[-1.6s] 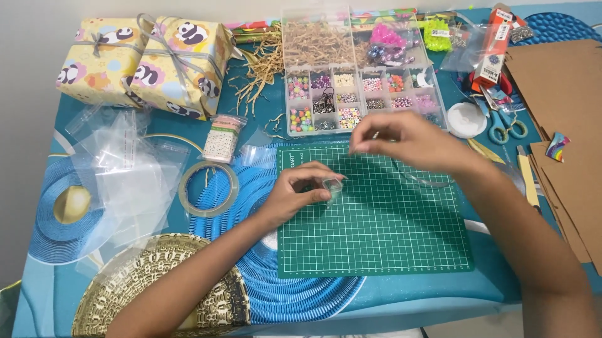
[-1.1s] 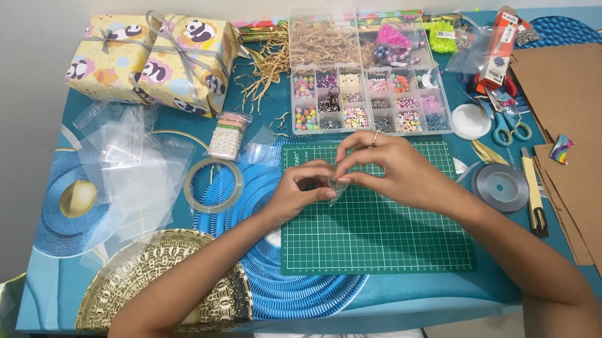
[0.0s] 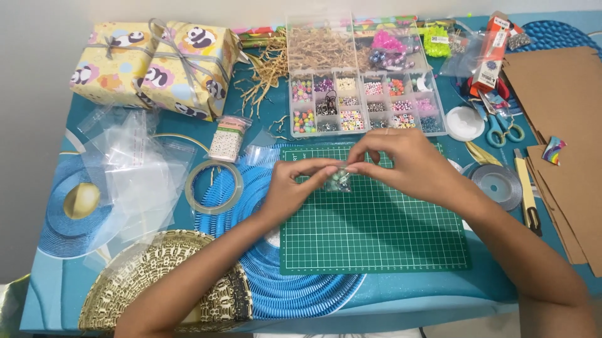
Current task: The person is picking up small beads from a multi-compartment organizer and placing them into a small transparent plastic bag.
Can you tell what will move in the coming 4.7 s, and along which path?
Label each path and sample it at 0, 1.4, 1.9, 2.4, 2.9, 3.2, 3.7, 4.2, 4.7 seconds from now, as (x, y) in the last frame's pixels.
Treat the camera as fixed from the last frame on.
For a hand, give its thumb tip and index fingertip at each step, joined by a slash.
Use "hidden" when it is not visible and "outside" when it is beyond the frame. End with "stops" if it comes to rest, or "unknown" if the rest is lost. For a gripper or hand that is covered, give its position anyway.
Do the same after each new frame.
small clear zip bag with green and blue beads: (339, 179) (348, 180) (348, 170) (301, 157) (249, 132) (271, 140) stops
small clear zip bag: (262, 155) (262, 155) (262, 155) (262, 155) (262, 165) (264, 171) (324, 210) (339, 201) (335, 209)
left hand: (336, 174)/(342, 163) (351, 179)/(348, 163) (361, 197)/(360, 181) (263, 161)/(267, 153) (269, 194)/(275, 178) (244, 202)/(276, 182) (317, 207)/(307, 156) (330, 211)/(331, 208) (335, 219)/(332, 225)
right hand: (351, 170)/(350, 165) (361, 160)/(360, 168) (368, 152)/(365, 159) (317, 146)/(307, 131) (261, 112)/(256, 107) (268, 91)/(260, 81) (328, 204)/(320, 184) (346, 198)/(351, 183) (333, 229)/(334, 221)

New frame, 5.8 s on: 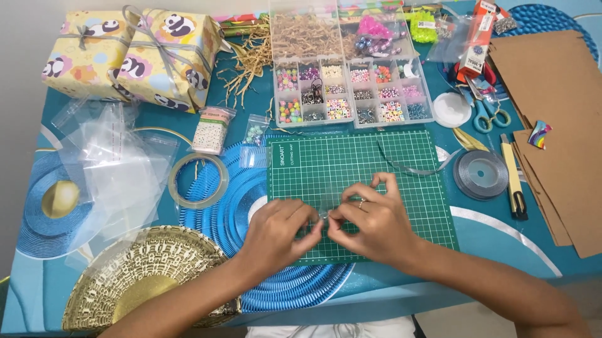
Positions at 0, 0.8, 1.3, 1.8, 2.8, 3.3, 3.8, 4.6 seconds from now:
small clear zip bag: (324, 214) (321, 225) (320, 226) (318, 225) (316, 239) (312, 218) (310, 212) (323, 213)
left hand: (325, 227)/(316, 216) (327, 233)/(329, 211) (331, 232)/(327, 208) (326, 228)/(324, 208) (319, 252)/(334, 221) (316, 230)/(327, 201) (323, 220)/(331, 193) (332, 208)/(338, 187)
right hand: (331, 216)/(336, 222) (329, 222)/(331, 227) (329, 219)/(335, 225) (329, 221)/(330, 226) (326, 246)/(326, 244) (324, 217)/(320, 216) (338, 204)/(313, 208) (341, 215)/(318, 217)

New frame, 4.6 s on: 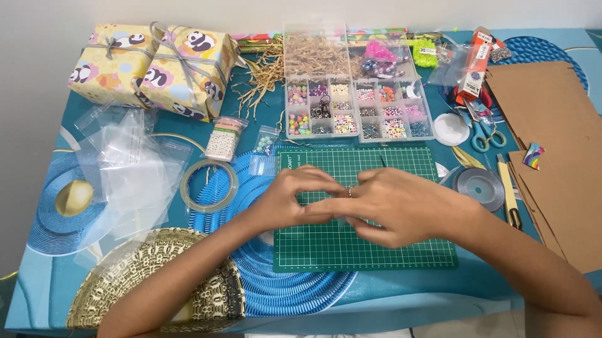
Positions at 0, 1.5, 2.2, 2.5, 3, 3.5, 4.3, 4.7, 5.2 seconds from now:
small clear zip bag: (337, 211) (332, 185) (333, 186) (333, 184) (332, 183) stops
left hand: (340, 212)/(346, 193) (340, 198)/(339, 169) (340, 197)/(339, 175) (340, 197)/(338, 171) (338, 194)/(337, 171) (338, 193)/(332, 173) (340, 192)/(332, 172) (340, 192)/(333, 172) (339, 191)/(336, 167)
right hand: (349, 218)/(327, 220) (418, 133)/(415, 127) (422, 121)/(419, 114) (422, 118)/(420, 112) (353, 166)/(346, 156) (338, 175)/(326, 170) (339, 179)/(331, 178) (339, 179)/(330, 178) (378, 167)/(370, 164)

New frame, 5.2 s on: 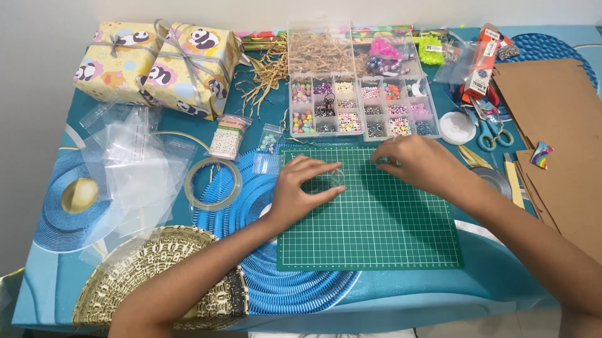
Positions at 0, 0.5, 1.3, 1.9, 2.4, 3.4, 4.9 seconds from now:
right hand: (382, 165)/(375, 162) (393, 161)/(388, 160) (383, 172)/(378, 168) (379, 180)/(377, 181) (341, 178)/(336, 170) (420, 128)/(417, 124) (345, 177)/(333, 175)

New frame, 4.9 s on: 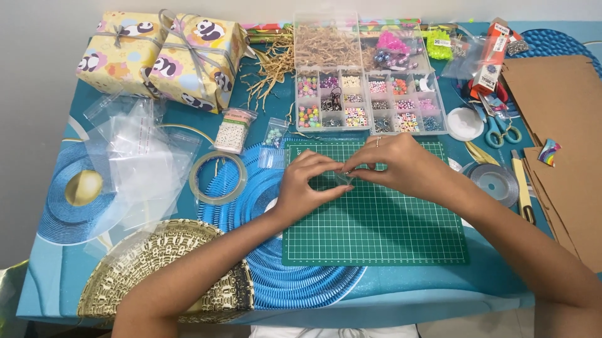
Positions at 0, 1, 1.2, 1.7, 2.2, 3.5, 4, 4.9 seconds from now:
right hand: (353, 172)/(341, 170) (350, 177)/(347, 177) (349, 177)/(345, 177) (420, 110)/(415, 109) (415, 122)/(410, 117) (395, 136)/(389, 134) (407, 127)/(406, 124) (356, 171)/(345, 169)

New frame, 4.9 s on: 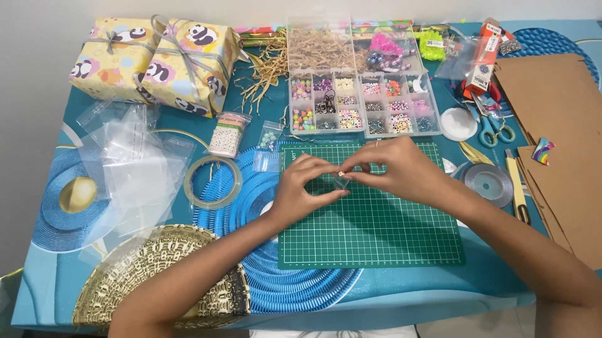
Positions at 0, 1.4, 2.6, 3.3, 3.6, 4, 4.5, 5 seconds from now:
right hand: (349, 173)/(338, 171) (396, 112)/(393, 110) (384, 129)/(380, 126) (381, 118)/(375, 117) (386, 116)/(381, 111) (387, 117)/(381, 111) (346, 172)/(340, 171) (347, 175)/(343, 173)

